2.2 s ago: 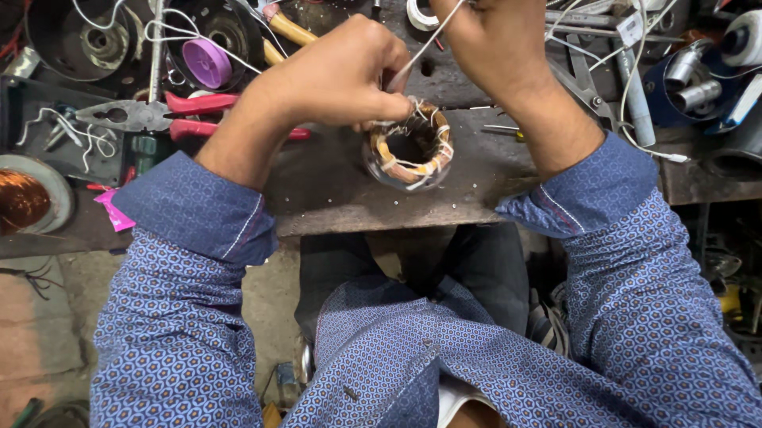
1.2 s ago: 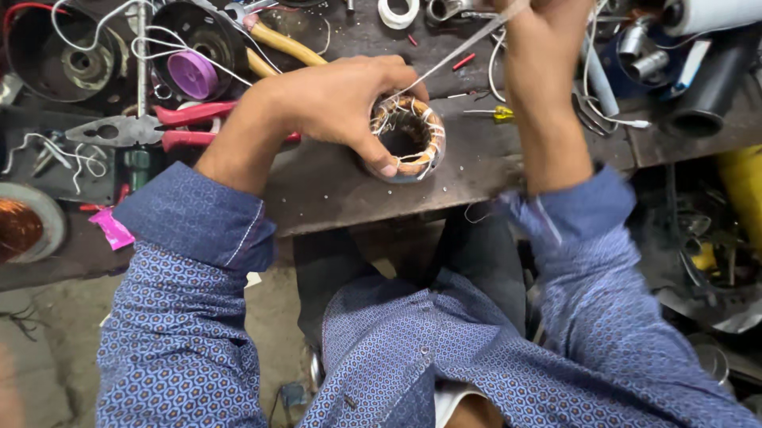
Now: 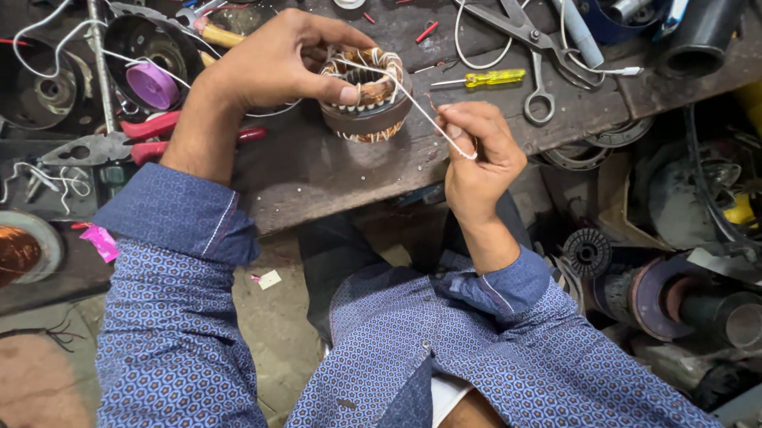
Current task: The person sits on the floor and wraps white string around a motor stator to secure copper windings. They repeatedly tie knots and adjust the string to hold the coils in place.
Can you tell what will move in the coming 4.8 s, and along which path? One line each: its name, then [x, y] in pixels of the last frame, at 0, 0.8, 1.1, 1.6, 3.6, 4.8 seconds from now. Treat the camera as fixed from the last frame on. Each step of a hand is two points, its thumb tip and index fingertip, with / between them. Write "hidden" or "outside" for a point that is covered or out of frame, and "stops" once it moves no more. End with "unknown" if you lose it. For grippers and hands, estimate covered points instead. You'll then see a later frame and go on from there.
copper-wound motor stator: [364, 97] [392, 114] [379, 115] stops
white lacing string: [426, 117] [502, 102] [459, 86] [405, 65] [386, 64] hidden
left hand: [352, 103]/[369, 52] [399, 145]/[372, 64] [362, 69]/[351, 62] [347, 42]/[321, 48] [354, 80]/[341, 73] [334, 115]/[318, 104]
right hand: [449, 124]/[449, 115] [588, 65]/[588, 39] unknown

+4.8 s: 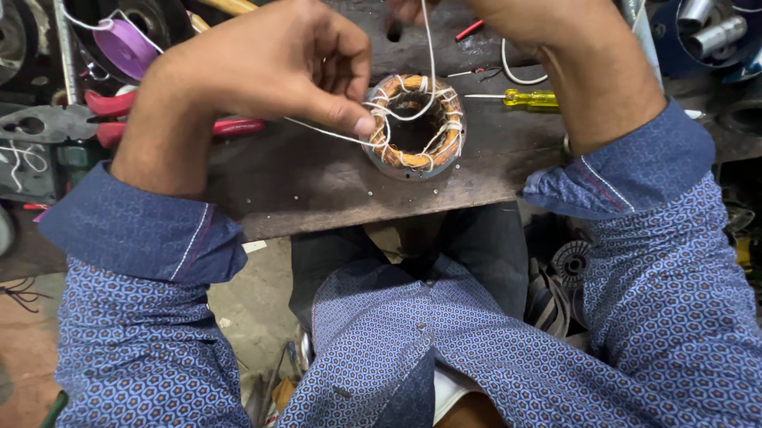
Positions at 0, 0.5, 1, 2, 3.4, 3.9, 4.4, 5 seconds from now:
copper-wound motor stator: [413, 126] [407, 127] [407, 124] [410, 127] [413, 127] [388, 105] [392, 100] [393, 102]
white lacing string: hidden [399, 62] [394, 52] [363, 63] hidden [412, 52] [411, 56] [400, 61]
left hand: [366, 130]/[345, 107] [387, 110]/[353, 88] [389, 88]/[375, 69] [360, 101]/[353, 82] [389, 136]/[383, 80] [382, 142]/[378, 50] [378, 138]/[379, 48] [385, 134]/[381, 48]

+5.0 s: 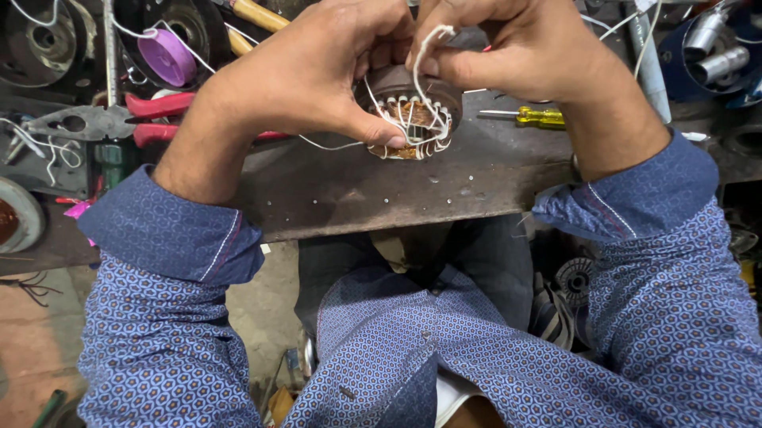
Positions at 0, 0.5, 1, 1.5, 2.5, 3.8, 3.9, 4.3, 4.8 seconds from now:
white lacing string: [417, 74] [415, 120] [429, 47] [420, 13] [393, 35] [416, 33] [415, 32] [411, 36] [398, 32]
left hand: [399, 143]/[399, 61] [399, 131]/[397, 57] [412, 70]/[403, 45] [415, 50]/[415, 32] [398, 87]/[400, 59] [394, 88]/[394, 65] [392, 87]/[393, 64] [392, 88]/[394, 67] [400, 84]/[392, 49]
right hand: [428, 71]/[420, 63] [418, 85]/[417, 76] [445, 42]/[416, 25] outside outside outside/[481, 28] outside/[479, 25] outside/[473, 31] [450, 22]/[438, 38]

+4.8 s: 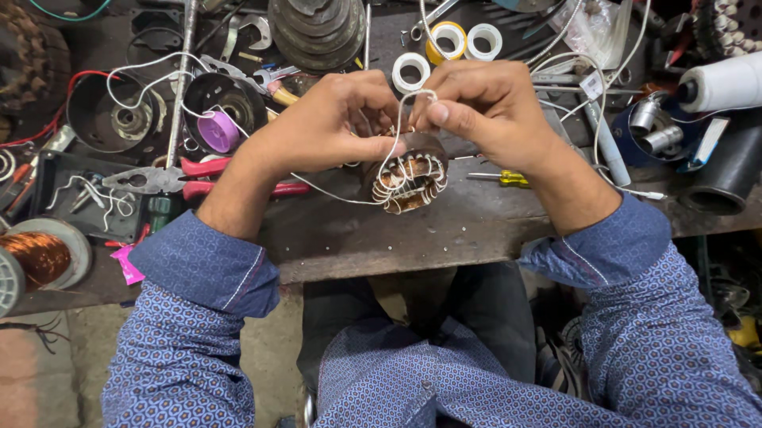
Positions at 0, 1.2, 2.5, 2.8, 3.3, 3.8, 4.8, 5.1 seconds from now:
copper-wound motor stator: [406, 172] [400, 174] [409, 171] [412, 168] [409, 156] [409, 148] [406, 161] [405, 186]
white lacing string: [400, 119] [403, 129] [395, 129] [396, 129] [391, 115] [394, 110] [391, 122] [385, 140]
left hand: [402, 153]/[397, 129] [396, 154]/[396, 129] [397, 147]/[394, 121] [396, 135]/[395, 117] [395, 112]/[390, 117] [397, 100]/[380, 112] [384, 123]/[387, 133] [379, 145]/[366, 154]
right hand: [436, 112]/[430, 122] [421, 146]/[411, 138] [424, 170]/[415, 154] [428, 158]/[421, 142] [424, 117]/[427, 118] [423, 99]/[421, 100] [414, 114]/[417, 115] [399, 143]/[396, 143]

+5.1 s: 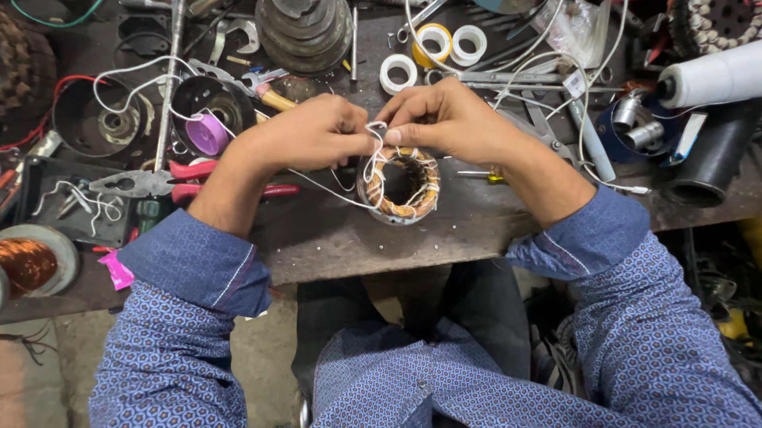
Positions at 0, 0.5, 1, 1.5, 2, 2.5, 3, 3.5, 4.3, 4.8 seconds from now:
white lacing string: [377, 140] [373, 140] [369, 133] [355, 149] [347, 161] [346, 158] [335, 158] [328, 158] [340, 156] [330, 158]
left hand: [372, 146]/[359, 154] [373, 127]/[374, 135] [376, 113]/[366, 125] [375, 124]/[377, 108] [366, 138]/[371, 128] [357, 130]/[361, 123] [355, 135]/[354, 131] [364, 136]/[367, 128] [361, 146]/[365, 132] [363, 134]/[360, 138]
right hand: [391, 142]/[388, 143] [405, 173]/[398, 148] [398, 174]/[402, 145] [403, 145]/[397, 130] [395, 183]/[402, 167] [389, 200]/[395, 162] [401, 168]/[401, 136] [394, 159]/[393, 150] [395, 182]/[419, 164] [390, 181]/[390, 172]

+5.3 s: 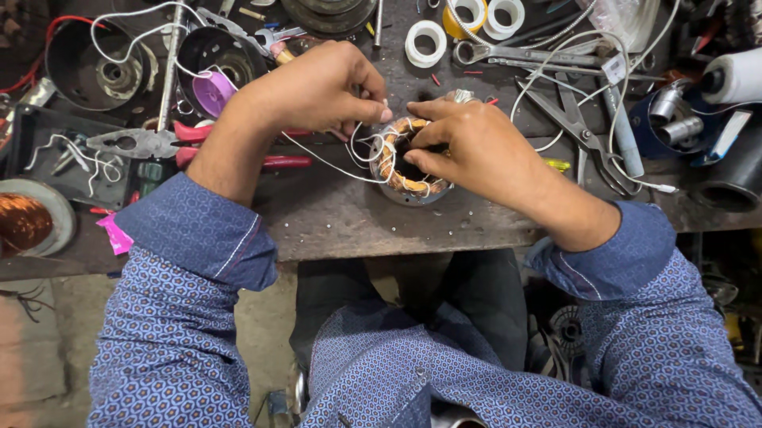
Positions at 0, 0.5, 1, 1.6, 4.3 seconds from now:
white lacing string: [354, 137] [362, 123] [396, 71] [390, 72] [586, 200]
left hand: [387, 117]/[377, 120] [393, 82]/[402, 76] [362, 9]/[349, 27] outside [437, 59]/[413, 46]
right hand: [413, 162]/[417, 147] [426, 159]/[427, 148] [479, 98]/[479, 113] [498, 99]/[502, 102] [730, 261]/[692, 271]

